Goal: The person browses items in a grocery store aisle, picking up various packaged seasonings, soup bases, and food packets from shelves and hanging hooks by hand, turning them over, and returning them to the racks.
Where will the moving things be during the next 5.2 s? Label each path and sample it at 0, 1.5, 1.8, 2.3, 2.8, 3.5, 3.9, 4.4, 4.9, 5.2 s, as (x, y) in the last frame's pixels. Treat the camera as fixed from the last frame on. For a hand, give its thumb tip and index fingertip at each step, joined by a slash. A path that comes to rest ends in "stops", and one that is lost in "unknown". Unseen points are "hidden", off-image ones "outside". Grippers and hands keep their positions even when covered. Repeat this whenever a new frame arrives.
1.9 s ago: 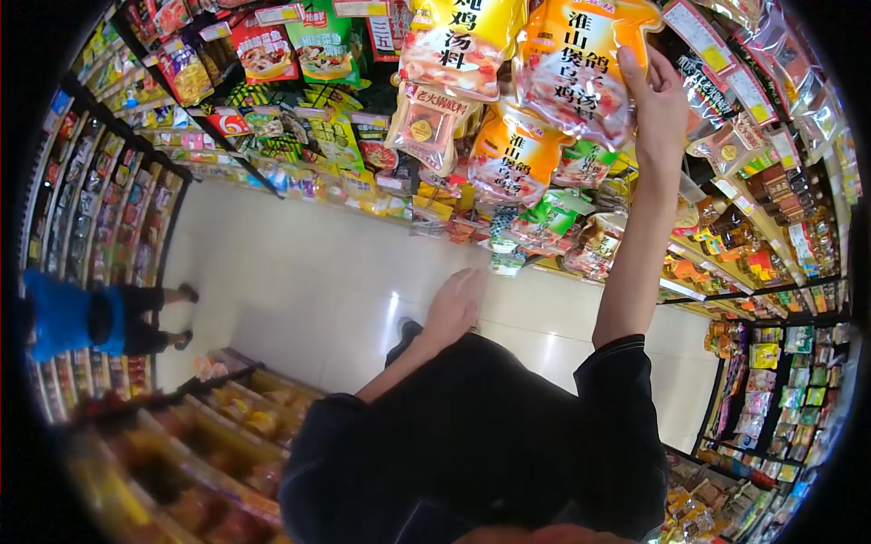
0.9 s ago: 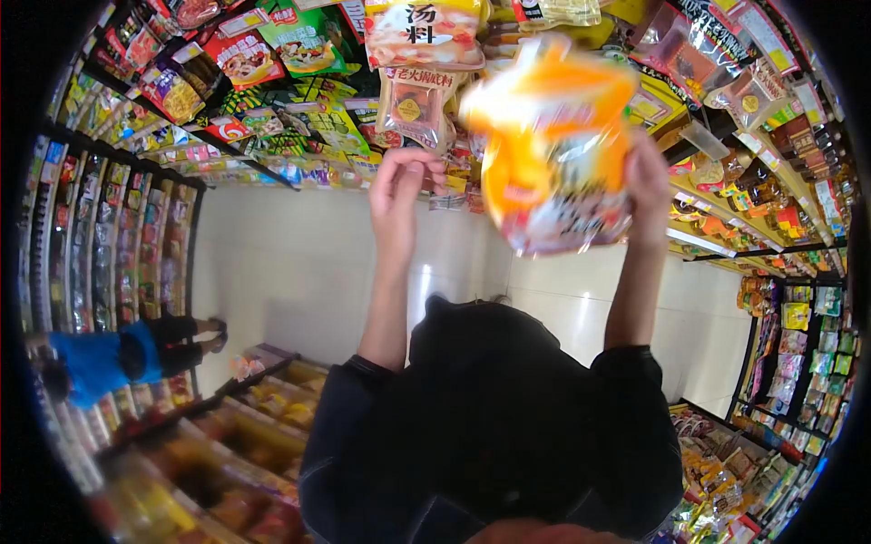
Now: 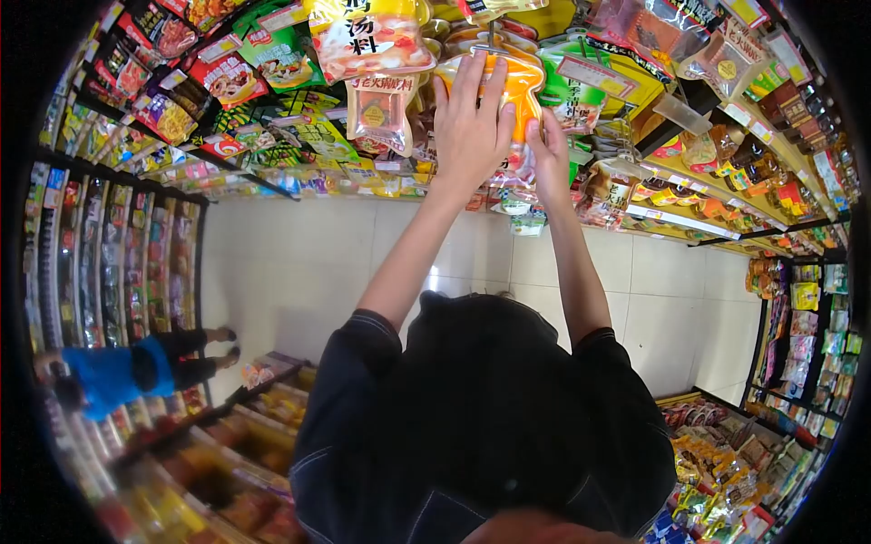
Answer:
orange soup mix pouch: (504, 112) (484, 118) stops
small beige hot pot base packet: (380, 113) (383, 198) (550, 244) (734, 182) (744, 81) (729, 71) (735, 78) stops
yellow chicken soup mix pouch: (367, 30) (367, 30) (367, 30) (367, 30) (367, 30) (367, 30) (367, 30) (344, 19) (427, 155) (417, 208)
left hand: (509, 105)/(501, 64) (400, 241)/(354, 191) (542, 292)/(515, 227) (753, 131)/(744, 124) (760, 40)/(748, 13) (714, 171)/(737, 121) (346, 85)/(309, 77) (346, 65)/(314, 67) (386, 232)/(361, 192) (399, 256)/(388, 224)
right hand: (530, 118)/(524, 106) (549, 243)/(550, 230) (596, 245)/(594, 207) (760, 130)/(757, 117) (773, 52)/(778, 39) (761, 39)/(774, 45) (727, 168)/(722, 164) (560, 106)/(558, 97) (564, 96)/(552, 45) (422, 145)/(419, 119)

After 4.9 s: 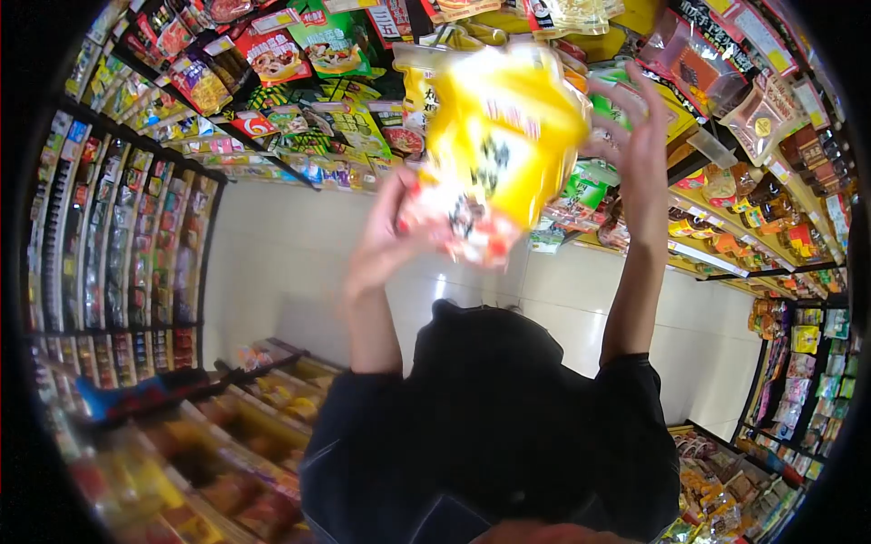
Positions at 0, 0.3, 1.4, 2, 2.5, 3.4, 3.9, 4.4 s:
yellow chicken soup mix pouch: (493, 152) (464, 205) (431, 114) (436, 106) (445, 109) (430, 111) stops
left hand: (444, 220)/(420, 179) (438, 250)/(429, 218) (416, 66)/(410, 56) (432, 92)/(421, 62) (435, 94)/(423, 67) (387, 95)/(379, 87) outside outside
right hand: (630, 117)/(618, 71) (480, 144)/(479, 119) (456, 72)/(461, 53) (599, 199)/(587, 181) unknown

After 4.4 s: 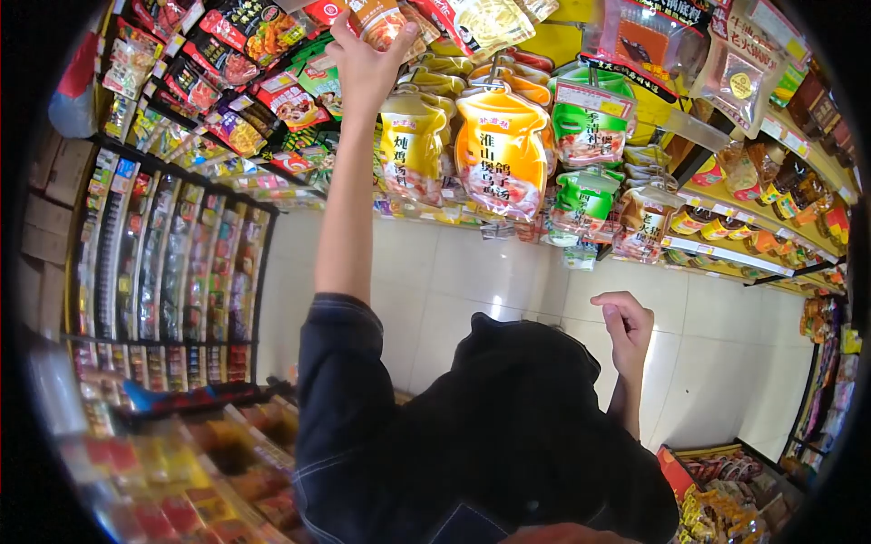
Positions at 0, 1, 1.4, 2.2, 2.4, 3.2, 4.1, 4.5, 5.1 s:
orange and red dipping sauce packet: (370, 18) (317, 68) (468, 229) (673, 164) (659, 145) hidden hidden hidden hidden
cream and red dipping sauce packet: (476, 20) (476, 20) (476, 20) (476, 20) (476, 20) (476, 20) (475, 5) (488, 36) (471, 67)
left hand: (423, 32)/(344, 19) (287, 68)/(324, 41) (506, 278)/(449, 225) (574, 329)/(563, 301) (561, 325)/(550, 299) (556, 321)/(556, 314) (491, 328)/(495, 326) (487, 316)/(490, 314) (464, 285)/(469, 284)
right hand: (607, 304)/(597, 302) (651, 243)/(639, 234) (635, 266)/(626, 246) (692, 131)/(698, 123) (677, 123)/(685, 118) (695, 197)/(699, 191) outside outside (477, 14)/(468, 18)

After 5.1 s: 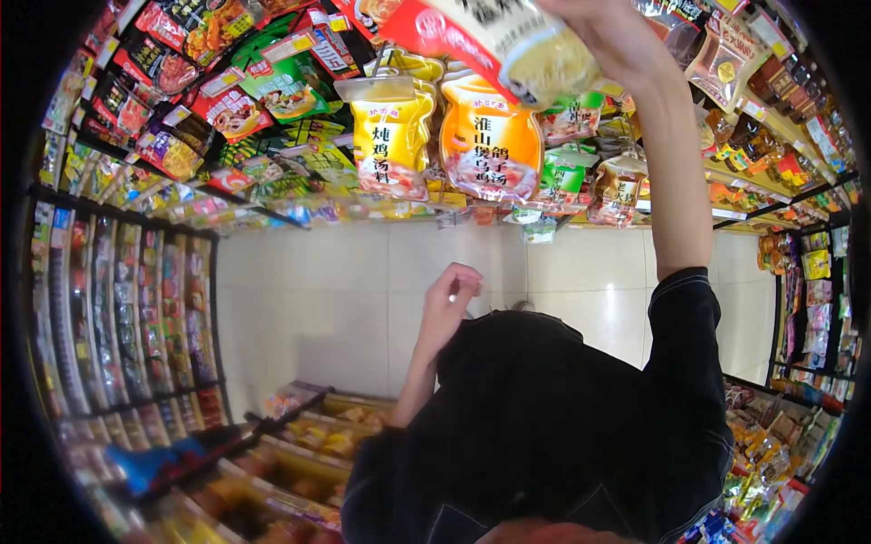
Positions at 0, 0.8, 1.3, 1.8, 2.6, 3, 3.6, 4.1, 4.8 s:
orange soup mix pouch: (490, 143) (490, 143) (490, 143) (490, 143) (490, 143) (490, 143) (490, 143) (490, 143) (500, 158)
cream and red dipping sauce packet: (504, 44) (610, 204) (615, 118) (609, 110) (613, 97) (611, 88) (583, 95) stops
left hand: (471, 280)/(476, 278) (593, 183)/(593, 195) (554, 280)/(556, 276) (517, 304)/(520, 304) (503, 297)/(506, 297) (501, 298)/(505, 299) (450, 253)/(456, 252) (368, 74)/(300, 65) (395, 234)/(364, 212)
right hand: outside (606, 198)/(601, 187) (599, 97)/(604, 85) (596, 90)/(601, 82) (591, 98)/(599, 89) (587, 75)/(591, 62) (601, 173)/(601, 167) (598, 254)/(596, 251) (527, 178)/(529, 146)

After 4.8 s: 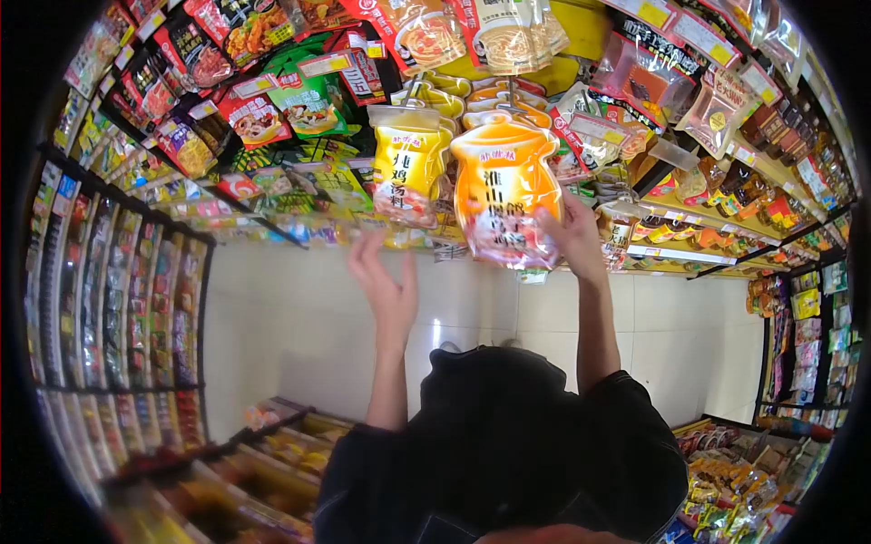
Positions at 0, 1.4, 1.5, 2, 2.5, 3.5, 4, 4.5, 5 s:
orange soup mix pouch: (508, 194) (540, 66) (539, 63) (541, 58) (522, 62) stops
black and red hot pot base packet: (645, 75) (645, 75) (645, 75) (645, 75) (645, 75) (633, 72) (709, 162) (490, 218) (398, 47)
left hand: (406, 255)/(381, 230) (537, 33)/outside (540, 27)/outside (535, 15)/outside (423, 195)/(371, 164) (487, 314)/(482, 286) (499, 306)/(501, 291) (464, 174)/(457, 161) outside
right hand: (533, 213)/(536, 184) (571, 67)/(555, 60) (569, 62)/(554, 55) (573, 54)/(559, 49) (607, 133)/(616, 115) (662, 88)/(663, 88) (739, 152)/(726, 137) (532, 234)/(533, 239) (545, 189)/(536, 176)

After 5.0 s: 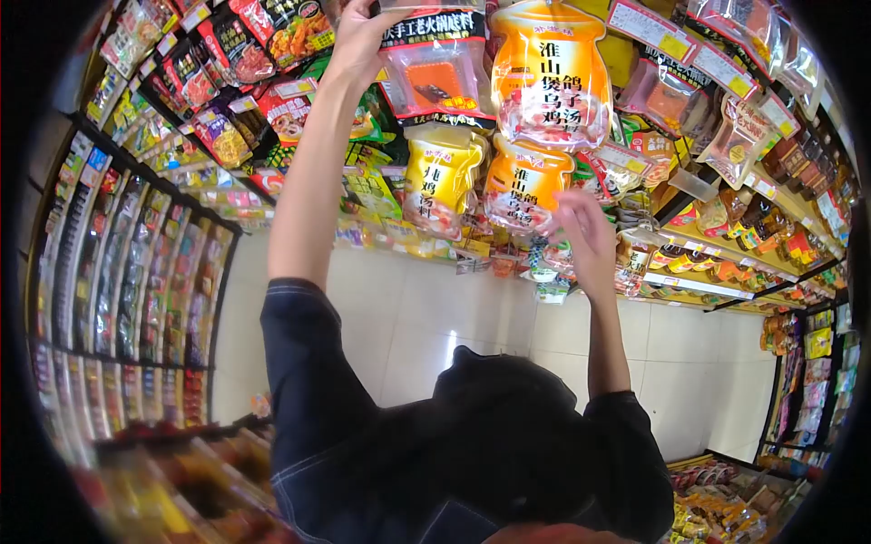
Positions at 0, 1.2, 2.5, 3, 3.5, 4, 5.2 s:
small beige hot pot base packet: (736, 144) (736, 144) (750, 182) (752, 266) (653, 263) (660, 213) (661, 156)
black and red hot pot base packet: (435, 65) (451, 52) (448, 45) stops
left hand: (408, 9)/outside (434, 5)/outside (521, 339)/(530, 331) (553, 322)/(559, 316) (665, 237)/(661, 231) (678, 188)/(677, 177) (480, 349)/(482, 342)
right hand: (564, 212)/(557, 199) (610, 308)/(602, 303) (782, 178)/(774, 173) (771, 265)/(766, 252) (681, 271)/(674, 267) (685, 188)/(683, 180) (664, 249)/(673, 243)

